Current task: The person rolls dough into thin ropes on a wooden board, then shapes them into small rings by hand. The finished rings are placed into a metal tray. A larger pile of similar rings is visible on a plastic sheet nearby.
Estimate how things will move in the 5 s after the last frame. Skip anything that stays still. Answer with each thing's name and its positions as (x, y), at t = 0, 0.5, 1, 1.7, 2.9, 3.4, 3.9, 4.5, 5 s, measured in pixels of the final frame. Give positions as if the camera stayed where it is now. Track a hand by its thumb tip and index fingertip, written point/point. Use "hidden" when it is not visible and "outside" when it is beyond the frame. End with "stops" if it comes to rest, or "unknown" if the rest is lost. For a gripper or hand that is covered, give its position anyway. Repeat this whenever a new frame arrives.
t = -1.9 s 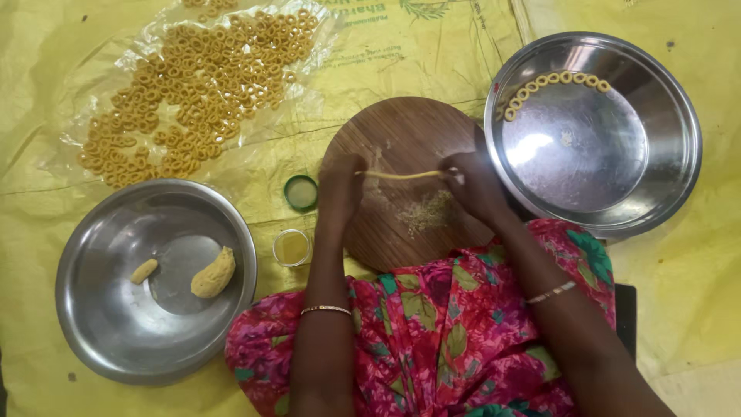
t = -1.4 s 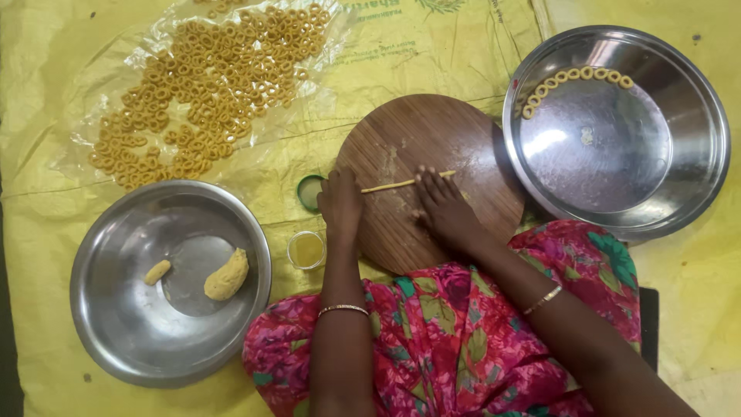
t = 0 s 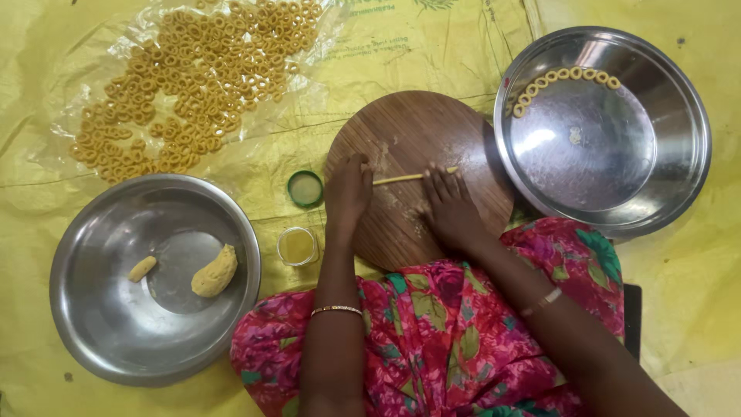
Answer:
thin yellow dough rope: (408, 177) (408, 171) (401, 171) (405, 177) (407, 173) (406, 176) (407, 182) (411, 183) (387, 180)
left hand: (369, 169)/(365, 162) (366, 165)/(362, 159) (368, 169)/(363, 162) (364, 166)/(355, 150) (366, 164)/(358, 148) (363, 164)/(357, 150) (358, 177)/(352, 159) (365, 185)/(364, 180) (342, 186)/(341, 181)
right hand: (419, 208)/(428, 173) (424, 192)/(434, 157) (403, 196)/(406, 158) (400, 209)/(399, 173) (411, 192)/(413, 158) (418, 204)/(423, 169) (449, 198)/(441, 192) (458, 182)/(455, 173) (430, 181)/(423, 166)

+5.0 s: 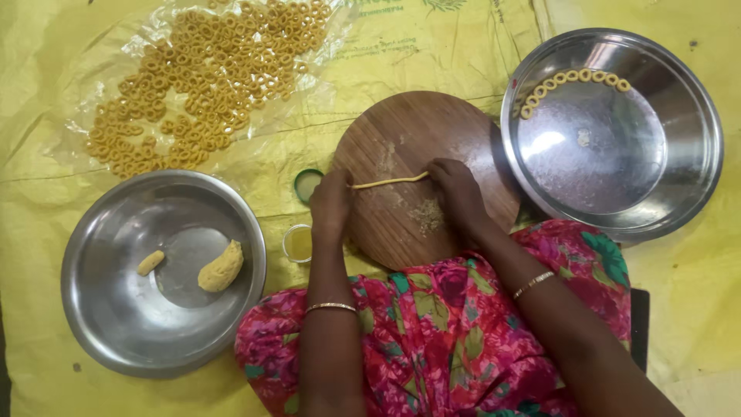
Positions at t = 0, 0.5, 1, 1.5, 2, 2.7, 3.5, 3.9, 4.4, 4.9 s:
thin yellow dough rope: (393, 181) (393, 175) (393, 176) (396, 174) (398, 175) (406, 178) (409, 170) stops
left hand: (348, 186)/(348, 181) (340, 180)/(344, 174) (345, 179)/(349, 174) (348, 174)/(350, 167) (346, 175)/(351, 165) (348, 178)/(352, 167) (350, 175)/(354, 167) (352, 179)/(356, 163) stops
right hand: (436, 183)/(428, 167) (406, 194)/(411, 159) (416, 193)/(421, 159) (421, 194)/(428, 159) (425, 192)/(433, 158) (433, 207)/(442, 170) (435, 180)/(449, 146) (441, 172)/(454, 137) (449, 171)/(461, 139) (453, 198)/(450, 166)

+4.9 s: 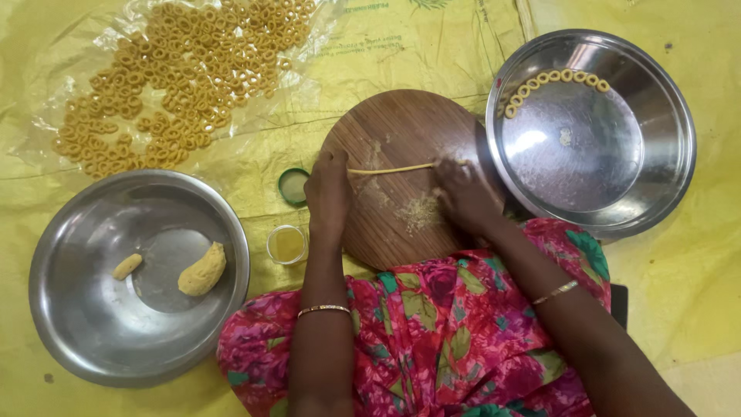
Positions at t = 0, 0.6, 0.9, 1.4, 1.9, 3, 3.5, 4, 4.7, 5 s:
thin yellow dough rope: (398, 169) (398, 168) (398, 164) (400, 164) (404, 162) (377, 178) (379, 172) (385, 173) (370, 179) (368, 170)
left hand: (339, 171)/(344, 158) (350, 176)/(344, 162) (338, 173)/(342, 161) (343, 177)/(341, 163) (341, 174)/(340, 160) (309, 173)/(310, 159) (313, 174)/(318, 157) (312, 168)/(318, 153) (300, 176)/(301, 160) (301, 174)/(302, 159)
right hand: (439, 195)/(436, 164) (435, 191)/(435, 158) (432, 180)/(436, 147) (438, 178)/(448, 147) (444, 176)/(459, 143) (435, 178)/(430, 168) (418, 169)/(429, 136) (438, 179)/(439, 168) (417, 195)/(419, 167) (400, 167)/(410, 135)

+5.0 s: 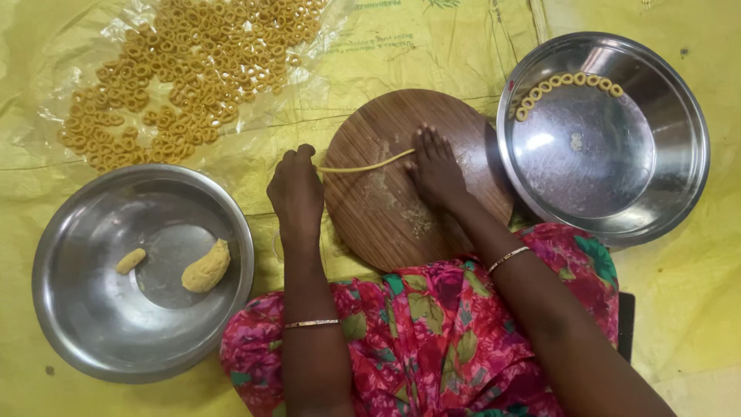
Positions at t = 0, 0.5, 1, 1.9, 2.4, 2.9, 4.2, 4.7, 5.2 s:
thin yellow dough rope: (375, 166) (378, 165) (385, 161) (390, 163) (391, 162) (393, 162) (400, 165) (406, 163) (407, 168)
left hand: (309, 168)/(310, 153) (312, 169)/(313, 151) (312, 160)/(317, 146) (316, 160)/(320, 147) stops
right hand: (407, 164)/(418, 132) (414, 164)/(430, 134) (425, 165)/(441, 135) (433, 174)/(448, 146) (434, 172)/(453, 140) (438, 171)/(458, 140) (458, 191)/(474, 160) (468, 179)/(487, 152) (490, 177)/(487, 163)

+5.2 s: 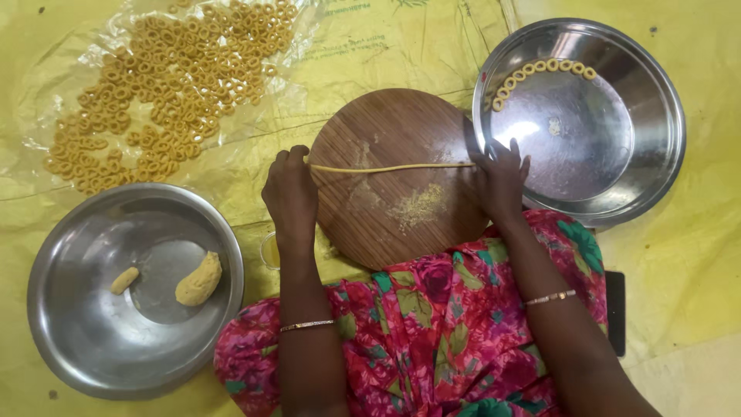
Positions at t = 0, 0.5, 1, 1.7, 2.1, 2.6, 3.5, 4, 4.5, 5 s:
thin yellow dough rope: (391, 168) (387, 165) (370, 132) (384, 132) (385, 138) (367, 146) (373, 138) (381, 136) stops
left hand: (301, 166)/(305, 151) (306, 159)/(308, 143) (297, 149)/(295, 135) (326, 159)/(336, 160) (335, 171)/(350, 176) (325, 179)/(326, 175) (377, 165)/(378, 156) (381, 164)/(380, 161) (386, 165)/(389, 164) (394, 168)/(391, 165)
right hand: (476, 169)/(472, 155) (472, 154)/(473, 149) (440, 113)/(441, 111) (350, 182)/(348, 177) (369, 189)/(362, 195) (386, 212)/(381, 201) (407, 184)/(397, 174) (405, 175)/(403, 164) (405, 175)/(402, 168) (406, 168)/(396, 158)

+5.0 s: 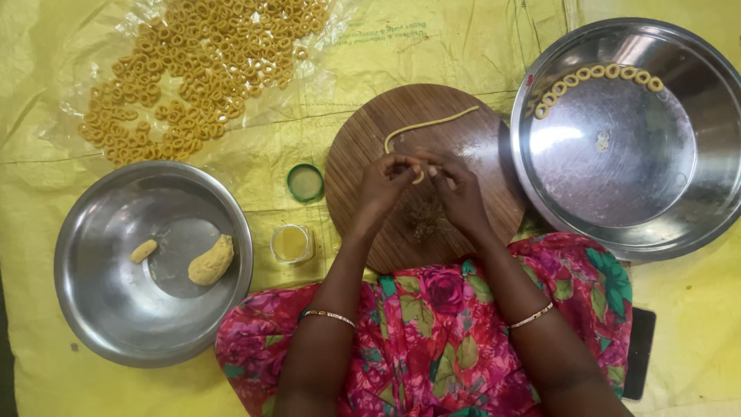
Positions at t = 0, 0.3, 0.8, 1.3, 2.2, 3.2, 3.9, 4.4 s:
small yellow dough ring: hidden hidden hidden (414, 176) (415, 180) (414, 180) (379, 187) hidden
left hand: (418, 167)/(416, 163) (413, 173)/(409, 170) (394, 174)/(394, 154) (412, 165)/(412, 162) (408, 168)/(408, 162) (407, 172)/(408, 161) (373, 180)/(373, 179) (394, 171)/(397, 176)
right hand: (429, 168)/(419, 156) (421, 178)/(416, 168) (419, 183)/(419, 171) (422, 172)/(423, 165) (424, 175)/(424, 168) (421, 175)/(421, 170) (410, 208)/(419, 198) (403, 207)/(403, 197)

